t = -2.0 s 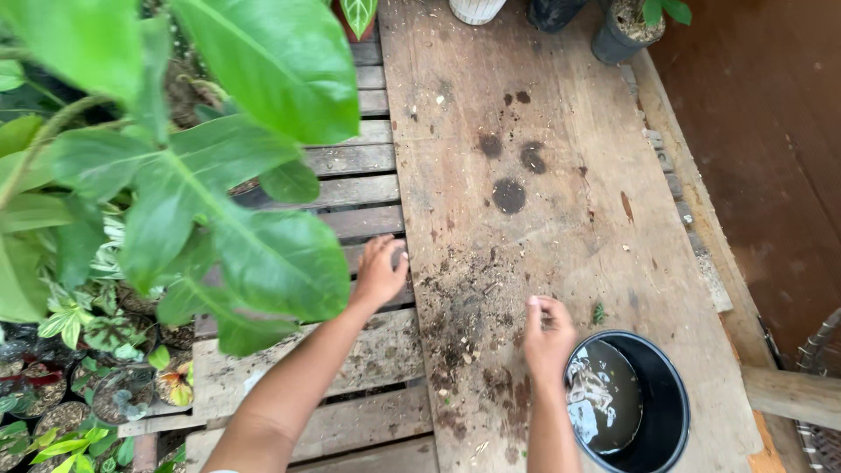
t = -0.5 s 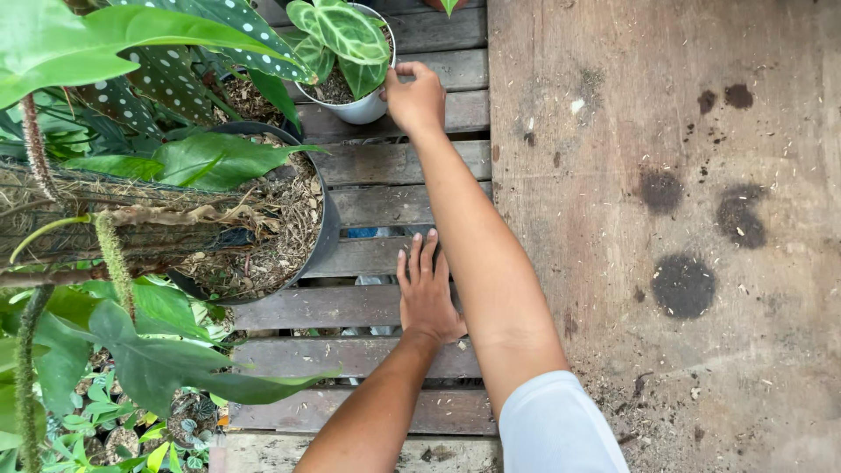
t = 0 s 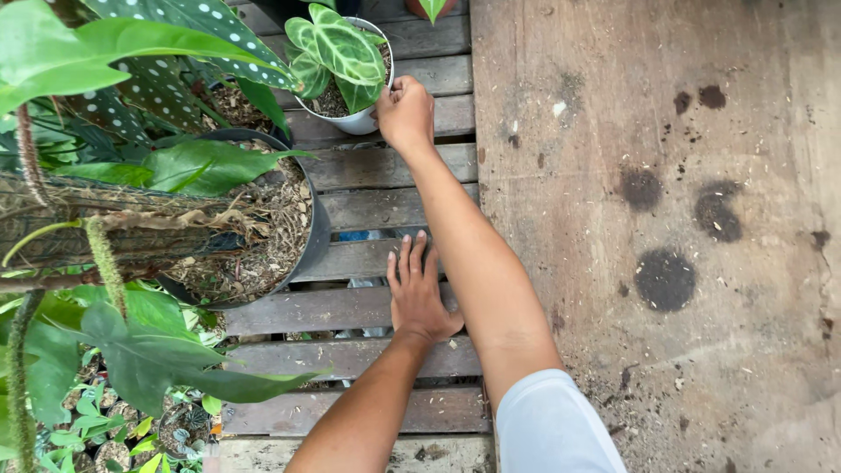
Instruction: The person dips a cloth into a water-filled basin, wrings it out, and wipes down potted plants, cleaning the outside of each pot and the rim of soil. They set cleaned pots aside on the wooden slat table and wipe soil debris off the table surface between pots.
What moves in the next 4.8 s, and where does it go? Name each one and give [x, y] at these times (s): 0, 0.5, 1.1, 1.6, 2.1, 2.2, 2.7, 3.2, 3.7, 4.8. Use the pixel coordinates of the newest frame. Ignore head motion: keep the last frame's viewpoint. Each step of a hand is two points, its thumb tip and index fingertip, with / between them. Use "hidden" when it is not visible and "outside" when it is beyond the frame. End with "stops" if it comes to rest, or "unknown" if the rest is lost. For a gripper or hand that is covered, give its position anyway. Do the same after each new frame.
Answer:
white pot with veined-leaf plant: [342, 76] [425, 146] [647, 320] [726, 357] [719, 348] [718, 348] [717, 339] stops
left hand: [473, 305]/[433, 242] [471, 294]/[432, 238] [471, 293]/[435, 237] [469, 292]/[434, 237] [470, 293]/[435, 237] [470, 293]/[435, 237] [468, 293]/[436, 238] [465, 296]/[433, 242] [461, 298]/[434, 244] [447, 297]/[419, 252]
right hand: [376, 80]/[380, 88] [477, 175]/[469, 164] [675, 380]/[670, 362] [741, 415]/[745, 398] [745, 418]/[726, 405] [758, 426]/[740, 412] outside outside outside outside

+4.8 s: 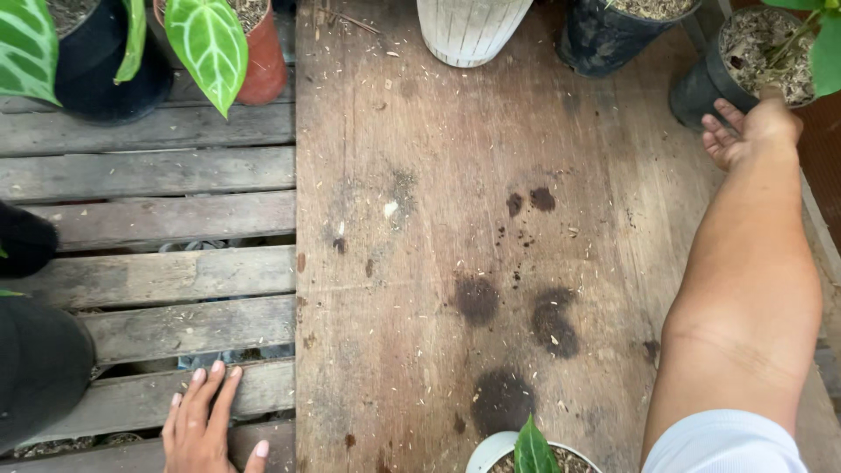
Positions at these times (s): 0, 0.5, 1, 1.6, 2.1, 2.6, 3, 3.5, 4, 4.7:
dark pot with long-leaf plant: [745, 68] [746, 86] [823, 221] outside outside outside outside outside outside outside
left hand: [268, 429]/[231, 375] [273, 431]/[232, 368] [280, 425]/[239, 360] [284, 431]/[238, 362] outside/[254, 454] outside outside outside outside outside
right hand: [768, 81]/[755, 100] [777, 115]/[758, 125] outside/[840, 289] outside outside outside outside outside outside outside

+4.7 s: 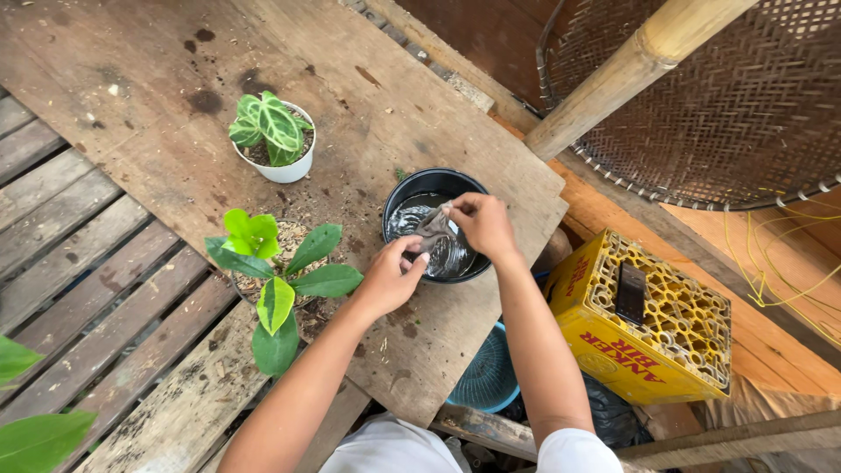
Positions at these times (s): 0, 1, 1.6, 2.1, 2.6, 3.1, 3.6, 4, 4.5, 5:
small light gray cloth: [435, 226] [454, 226] [469, 223] [459, 226] [461, 226] [442, 232] [423, 231] [350, 264] [344, 252] [342, 254]
left hand: [426, 259]/[420, 240] [438, 212]/[436, 206] [450, 223]/[453, 214] [448, 235]/[448, 229] [451, 231]/[452, 229] [442, 236]/[436, 223] [403, 319]/[403, 304] [300, 331]/[253, 317] [312, 313]/[212, 253] [307, 304]/[231, 247]
right hand: [445, 211]/[451, 210] [481, 236]/[483, 232] [452, 224]/[454, 210] [449, 219]/[441, 231] [455, 216]/[447, 232] [444, 217]/[442, 236] [422, 228]/[419, 227] [352, 256]/[349, 250] [342, 242]/[337, 235] [338, 239]/[330, 231]

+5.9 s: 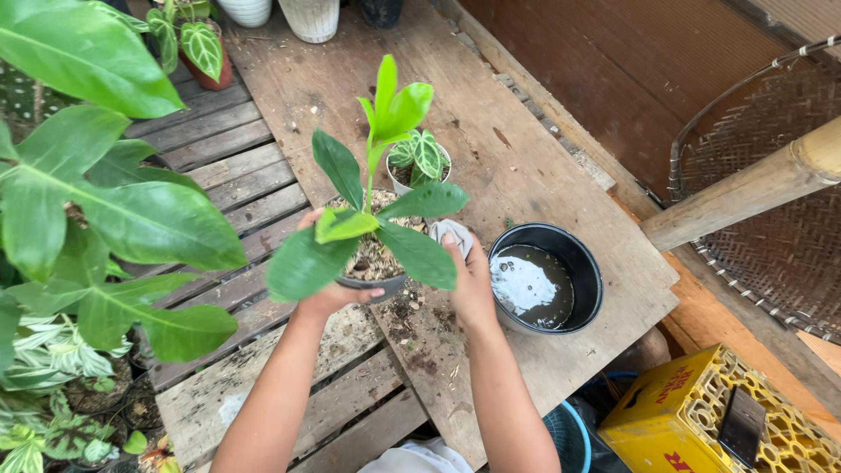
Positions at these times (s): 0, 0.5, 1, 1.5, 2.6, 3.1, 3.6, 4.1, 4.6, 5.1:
dark pot with long-leaf plant: [373, 244] [351, 232] [337, 200] [347, 223] [342, 225] [356, 248] [329, 230] [356, 229] [394, 231] [417, 248]
small light gray cloth: [451, 239] [432, 216] [365, 281] [437, 198] [415, 256] [447, 192] [419, 248] [440, 244] [456, 270] [444, 268]
left hand: [384, 294]/[336, 216] [358, 271]/[295, 195] [351, 242]/[272, 181] [339, 275]/[282, 181] [367, 271]/[291, 200] [345, 305]/[291, 209] [347, 278]/[263, 210] [376, 279]/[314, 211] [337, 291]/[305, 196] [374, 312]/[356, 193]
right hand: [449, 238]/[442, 229] [429, 216]/[434, 184] [368, 278]/[387, 242] [431, 199]/[429, 171] [406, 251]/[435, 212] [442, 200]/[430, 183] [408, 254]/[414, 228] [424, 250]/[438, 215] [408, 287]/[452, 215] [466, 300]/[457, 225]

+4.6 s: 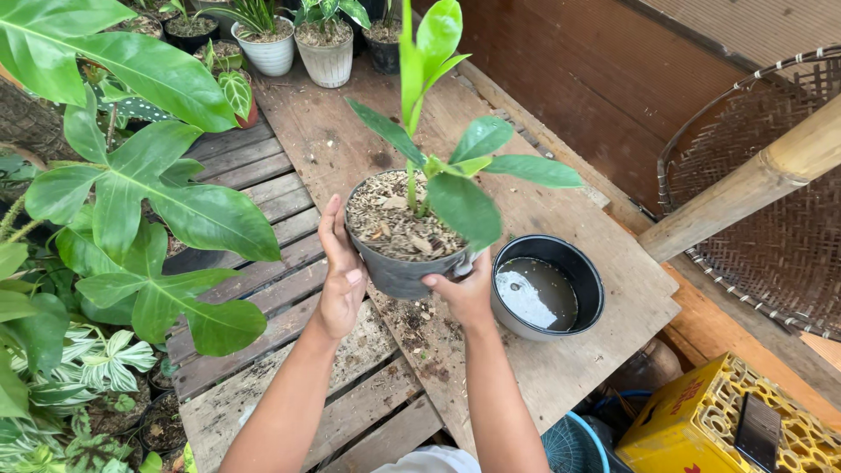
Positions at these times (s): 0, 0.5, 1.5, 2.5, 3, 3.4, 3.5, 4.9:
dark pot with long-leaf plant: [410, 230] [430, 246] [383, 214] [397, 246] [397, 233] [408, 246] [409, 245] [377, 221]
small light gray cloth: [465, 264] [455, 262] [433, 259] [467, 205] [472, 238] [487, 217] [484, 219] [439, 247]
left hand: [364, 276]/[336, 200] [395, 297]/[376, 200] [401, 261]/[348, 200] [388, 299]/[370, 220] [411, 291]/[368, 213] [419, 301]/[373, 213] [422, 299]/[372, 212] [403, 273]/[343, 213]
right hand: [424, 277]/[460, 219] [475, 287]/[464, 229] [420, 273]/[451, 238] [470, 214]/[462, 193] [468, 244]/[491, 216] [485, 230]/[488, 207] [482, 231]/[486, 208] [424, 261]/[454, 225]

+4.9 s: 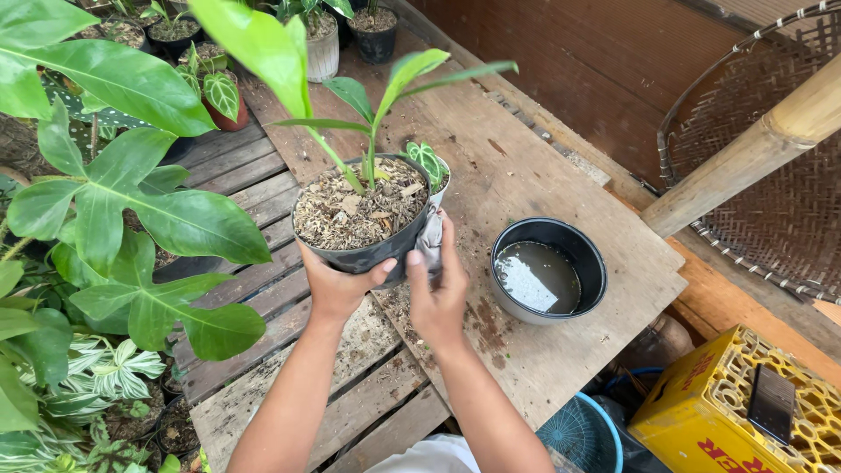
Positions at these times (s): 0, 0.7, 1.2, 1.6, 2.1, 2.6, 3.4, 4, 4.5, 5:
dark pot with long-leaf plant: [364, 214] [407, 216] [397, 226] [379, 212] [351, 211] [377, 224] [377, 229] [358, 230] [373, 214] [395, 224]
small light gray cloth: [430, 236] [481, 229] [470, 232] [446, 234] [407, 270] [450, 209] [436, 259] [442, 209] [450, 232] [479, 220]
left hand: [393, 265]/[329, 208] [369, 269]/[328, 178] [377, 284]/[374, 202] [378, 264]/[355, 199] [357, 264]/[326, 203] [372, 278]/[344, 209] [380, 285]/[356, 217] [364, 287]/[336, 222] [349, 268]/[334, 208] [346, 275]/[342, 200]
right hand: [414, 251]/[443, 213] [468, 245]/[483, 190] [466, 238]/[464, 198] [440, 253]/[459, 212] [409, 278]/[432, 244] [446, 220]/[449, 190] [431, 269]/[459, 234] [439, 219]/[447, 186] [434, 246]/[465, 208] [466, 239]/[483, 198]

